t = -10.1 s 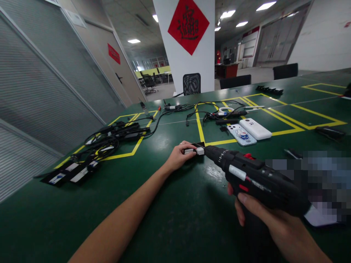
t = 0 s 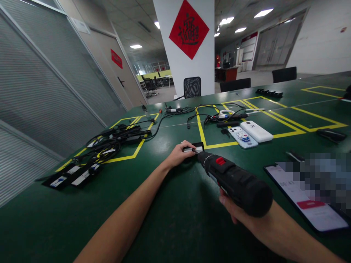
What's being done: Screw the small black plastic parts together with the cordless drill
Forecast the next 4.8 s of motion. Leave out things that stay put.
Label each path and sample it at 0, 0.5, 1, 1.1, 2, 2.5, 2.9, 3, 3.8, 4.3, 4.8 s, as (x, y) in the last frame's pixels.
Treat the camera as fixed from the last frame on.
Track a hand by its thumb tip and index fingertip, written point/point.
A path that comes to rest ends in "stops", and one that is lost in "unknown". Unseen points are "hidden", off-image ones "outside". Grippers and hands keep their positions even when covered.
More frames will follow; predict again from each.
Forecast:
right hand: (224, 197)/(223, 193) (224, 196)/(225, 192) (225, 196)/(224, 189) (225, 196)/(224, 185) (224, 197)/(225, 196) (223, 197)/(227, 202) (224, 195)/(230, 205) (224, 195)/(231, 207) (227, 200)/(221, 187) (226, 201)/(219, 183) (229, 202)/(221, 187)

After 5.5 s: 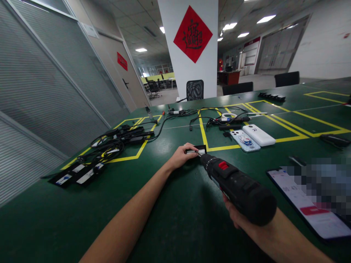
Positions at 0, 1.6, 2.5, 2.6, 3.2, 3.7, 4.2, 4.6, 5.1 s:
black cordless drill: (240, 188) (237, 189) (239, 187) (239, 187) (238, 188) (238, 190) (242, 199) (239, 190) (241, 190)
right hand: (231, 204)/(223, 182) (227, 200)/(220, 178) (228, 198)/(222, 179) (229, 197)/(221, 177) (226, 197)/(219, 171) (225, 200)/(222, 167) (229, 203)/(222, 174) (230, 199)/(220, 172) (229, 201)/(221, 176)

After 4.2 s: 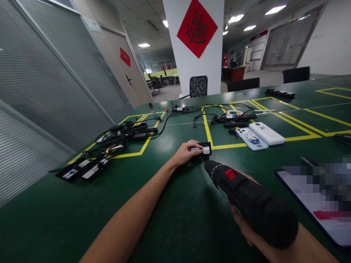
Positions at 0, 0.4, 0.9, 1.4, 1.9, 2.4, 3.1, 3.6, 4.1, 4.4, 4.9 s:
black cordless drill: (252, 202) (250, 192) (252, 192) (246, 195) stops
right hand: (237, 205)/(230, 174) (239, 201)/(228, 172) (238, 202)/(229, 176) (239, 210)/(229, 177) (234, 207)/(225, 175) (237, 214)/(230, 172) (235, 207)/(232, 172) (239, 207)/(231, 173) (237, 211)/(232, 176) stops

